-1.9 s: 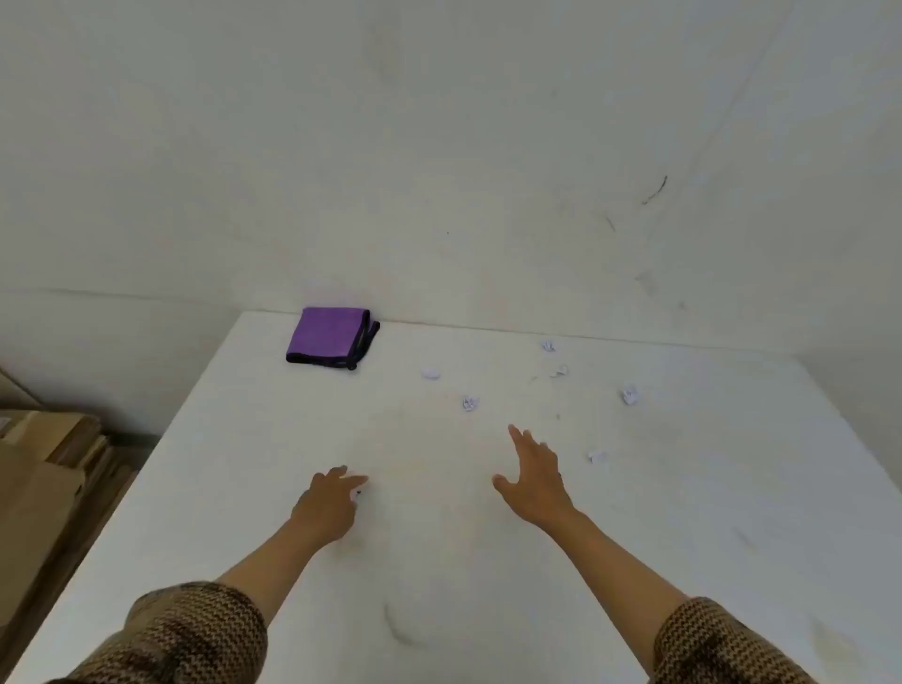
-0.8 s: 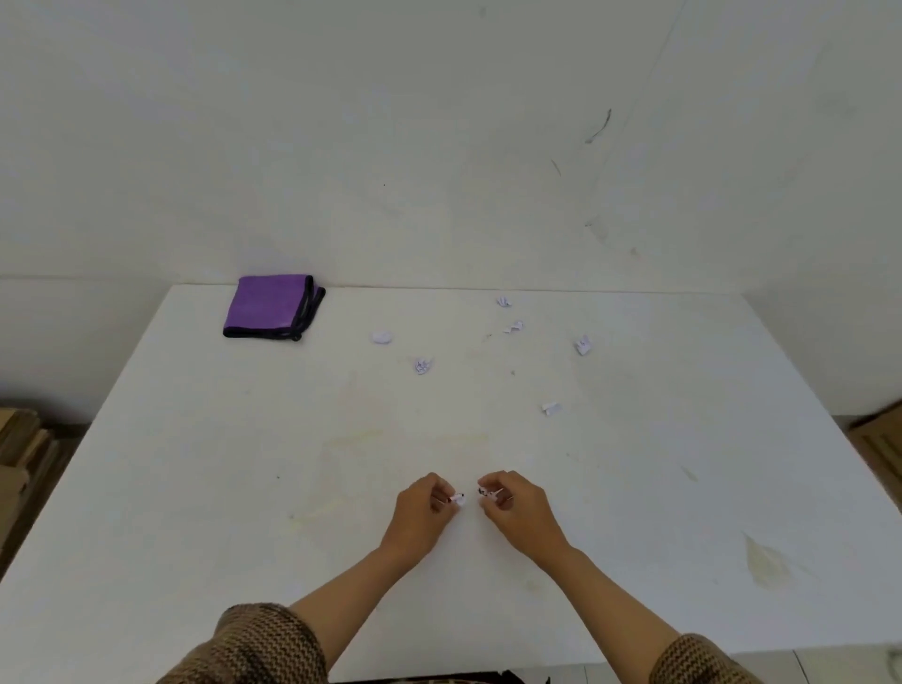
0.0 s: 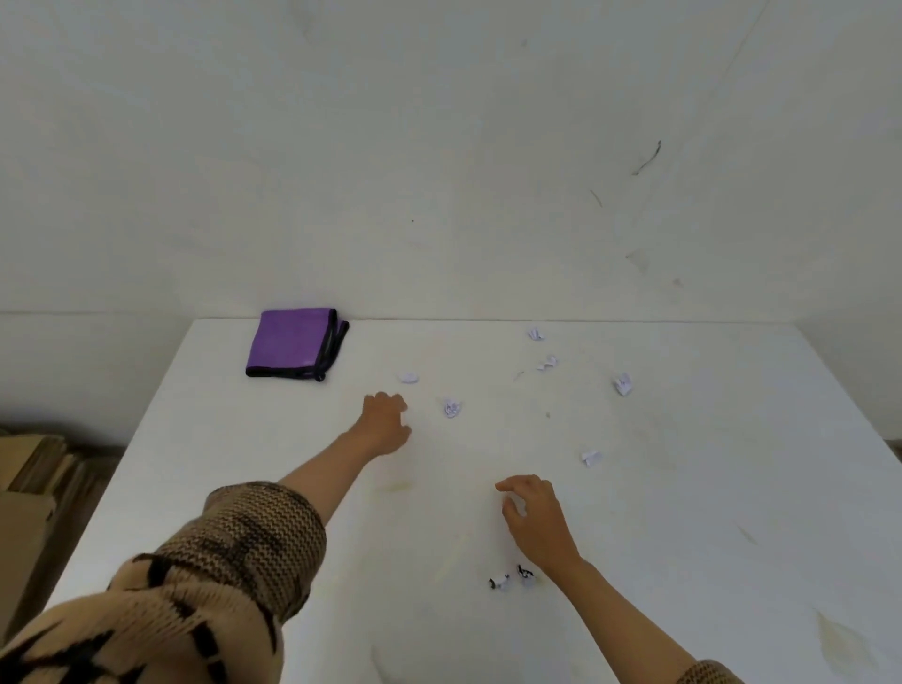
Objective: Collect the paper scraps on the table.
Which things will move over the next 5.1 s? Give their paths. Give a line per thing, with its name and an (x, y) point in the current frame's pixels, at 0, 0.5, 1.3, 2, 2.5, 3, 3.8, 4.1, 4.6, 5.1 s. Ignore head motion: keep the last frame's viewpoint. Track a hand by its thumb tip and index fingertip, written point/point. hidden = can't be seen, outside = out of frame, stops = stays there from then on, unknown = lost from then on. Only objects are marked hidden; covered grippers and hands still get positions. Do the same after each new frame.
crumpled white paper scrap: (407, 377) (410, 380) (455, 467) (505, 564) (505, 564) (505, 564) hidden hidden hidden hidden
crumpled white paper scrap: (451, 408) (451, 408) (451, 408) (451, 408) (448, 419) (503, 538) hidden hidden hidden hidden
crumpled white paper scrap: (589, 457) (589, 457) (589, 457) (589, 457) (581, 478) (571, 502) hidden hidden hidden hidden
left hand: (410, 418)/(402, 397) (397, 401)/(406, 380) (417, 417)/(421, 408) (490, 494)/(487, 476) (441, 422)/(451, 412) (506, 542)/(508, 537) (503, 447)/(507, 453) (483, 406)/(491, 386) (491, 361)/(498, 353) (526, 349)/(547, 337)
right hand: (509, 498)/(495, 486) (517, 505)/(497, 494) (511, 516)/(501, 491) (575, 498)/(562, 477) (597, 460)/(590, 427) (575, 511)/(566, 495) (607, 399)/(621, 362) (607, 399)/(602, 388) (545, 367)/(537, 348) (547, 396)/(538, 380)

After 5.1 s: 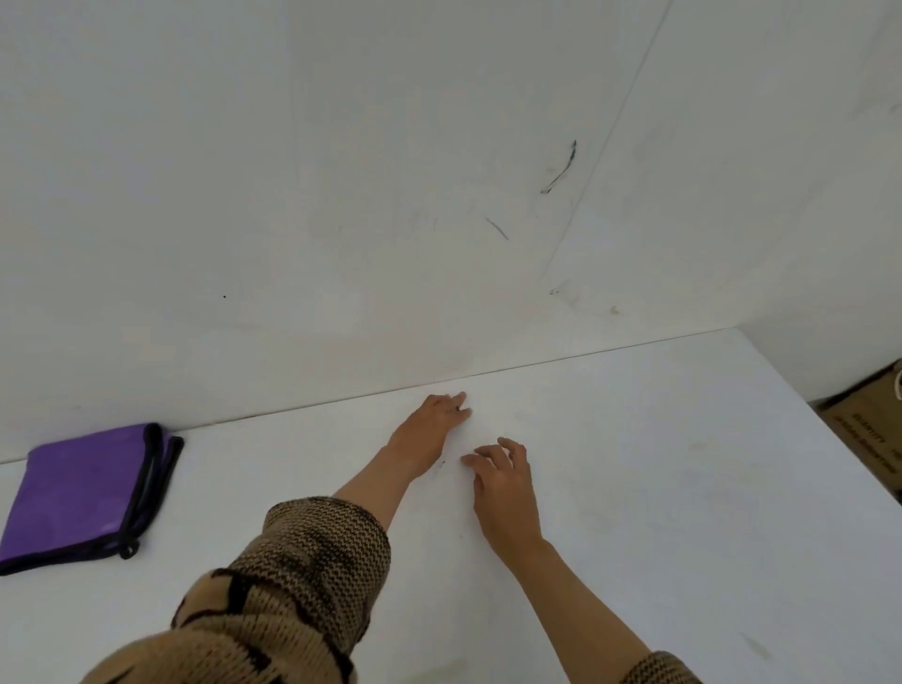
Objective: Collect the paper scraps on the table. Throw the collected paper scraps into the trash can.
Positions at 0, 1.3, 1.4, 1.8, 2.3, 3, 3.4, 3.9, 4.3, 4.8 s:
left hand: (445, 426)/(469, 402) outside outside outside outside outside outside outside outside outside
right hand: (480, 488)/(466, 470) outside outside outside outside outside outside outside outside outside

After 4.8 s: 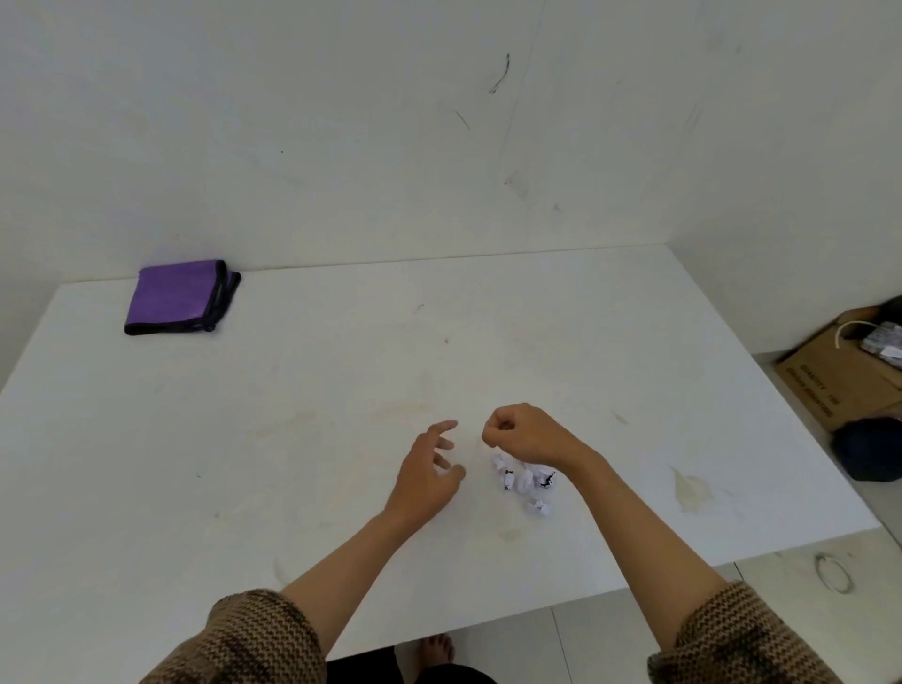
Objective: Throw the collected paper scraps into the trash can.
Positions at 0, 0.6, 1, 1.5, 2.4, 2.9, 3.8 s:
left hand: (459, 464)/(458, 423) (479, 441)/(487, 432) (476, 436)/(468, 431) (450, 451)/(456, 434) (449, 470)/(459, 465) (506, 528)/(505, 528) (470, 465)/(474, 454)
right hand: (485, 435)/(484, 444) (498, 435)/(499, 444) (487, 431)/(488, 434) (475, 445)/(470, 438) (496, 497)/(482, 484) (500, 465)/(492, 462) (498, 443)/(496, 448)

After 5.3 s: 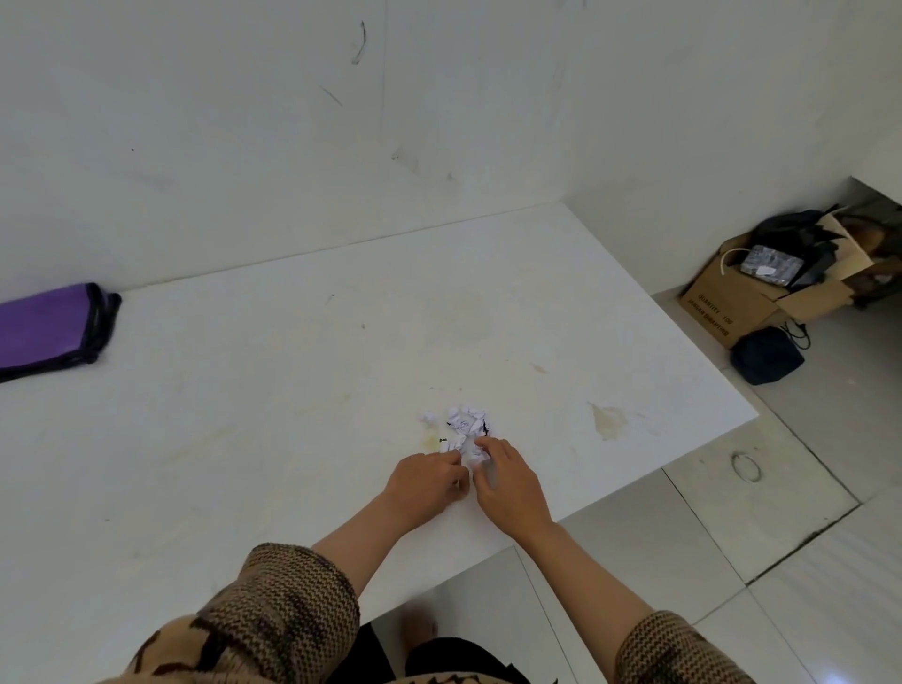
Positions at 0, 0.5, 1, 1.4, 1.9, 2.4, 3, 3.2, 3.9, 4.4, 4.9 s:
left hand: (464, 477)/(463, 477) (459, 485)/(459, 489) (464, 481)/(462, 480) (463, 478)/(461, 476) (464, 476)/(456, 477) (435, 491)/(457, 485) (419, 408)/(422, 411) (418, 430)/(420, 424) (371, 437)/(382, 430) (313, 435)/(289, 402) (310, 432)/(274, 391)
right hand: (478, 462)/(475, 441) (478, 461)/(475, 441) (478, 460)/(475, 445) (478, 459)/(475, 446) (481, 462)/(475, 450) (481, 460)/(475, 448) (480, 461)/(476, 449) (474, 457)/(476, 440) (437, 464)/(429, 458) (351, 397)/(348, 396) (348, 393)/(352, 397)

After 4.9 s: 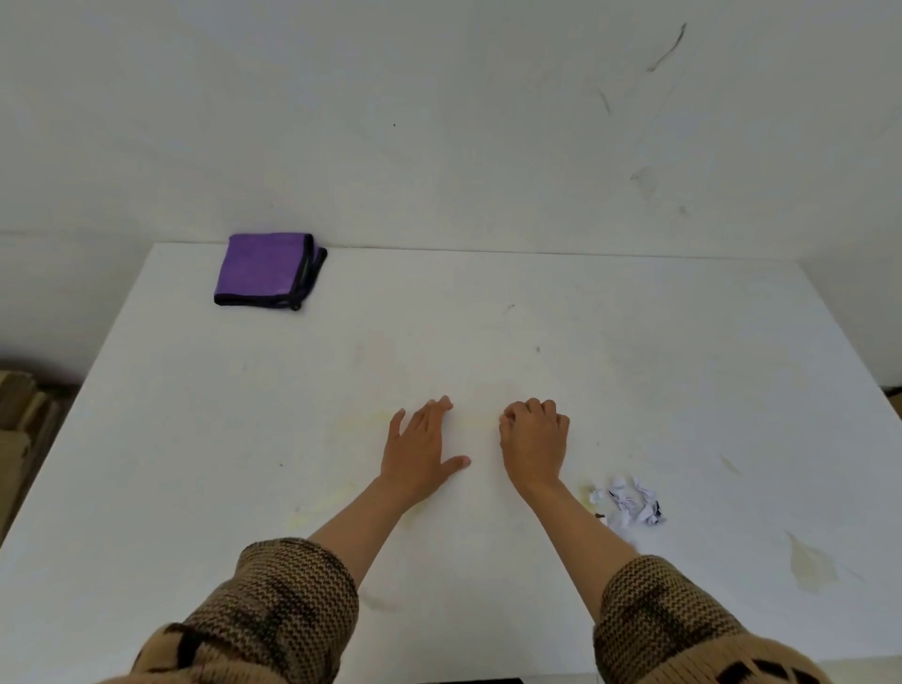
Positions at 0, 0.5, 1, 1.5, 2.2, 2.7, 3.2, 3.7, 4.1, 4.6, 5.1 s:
right hand: (511, 419)/(512, 423) (510, 434)/(512, 434) (514, 425)/(513, 426) (516, 412)/(515, 413) (522, 430)/(508, 424) (521, 417)/(510, 416) (526, 443)/(523, 437) (504, 430)/(508, 423) (527, 434)/(507, 427) (519, 420)/(509, 422) (549, 452)/(532, 450)

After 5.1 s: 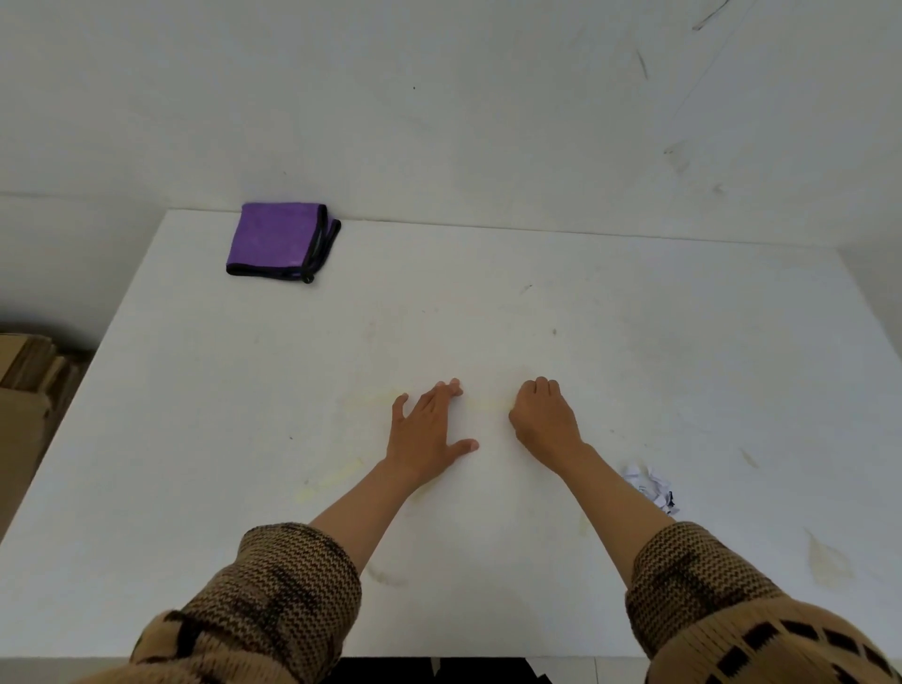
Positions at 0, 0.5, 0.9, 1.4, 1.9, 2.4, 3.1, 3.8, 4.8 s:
strip of yellowish clear tape: (492, 402) (492, 402) (492, 402) (492, 402) (491, 410) (605, 496) (597, 526) stops
left hand: (479, 435)/(454, 379) (478, 435)/(454, 378) (477, 434)/(453, 379) (478, 435)/(452, 377) (480, 421)/(475, 388) (589, 480)/(593, 475) (550, 497)/(558, 493) (460, 463)/(457, 436) (471, 434)/(482, 440)
right hand: (561, 436)/(544, 434) (523, 411)/(522, 411) (543, 432)/(530, 422) (523, 405)/(522, 391) (503, 409)/(498, 417) (600, 487)/(614, 493) (579, 460)/(578, 460) (457, 497)/(471, 441) (470, 462)/(458, 455)

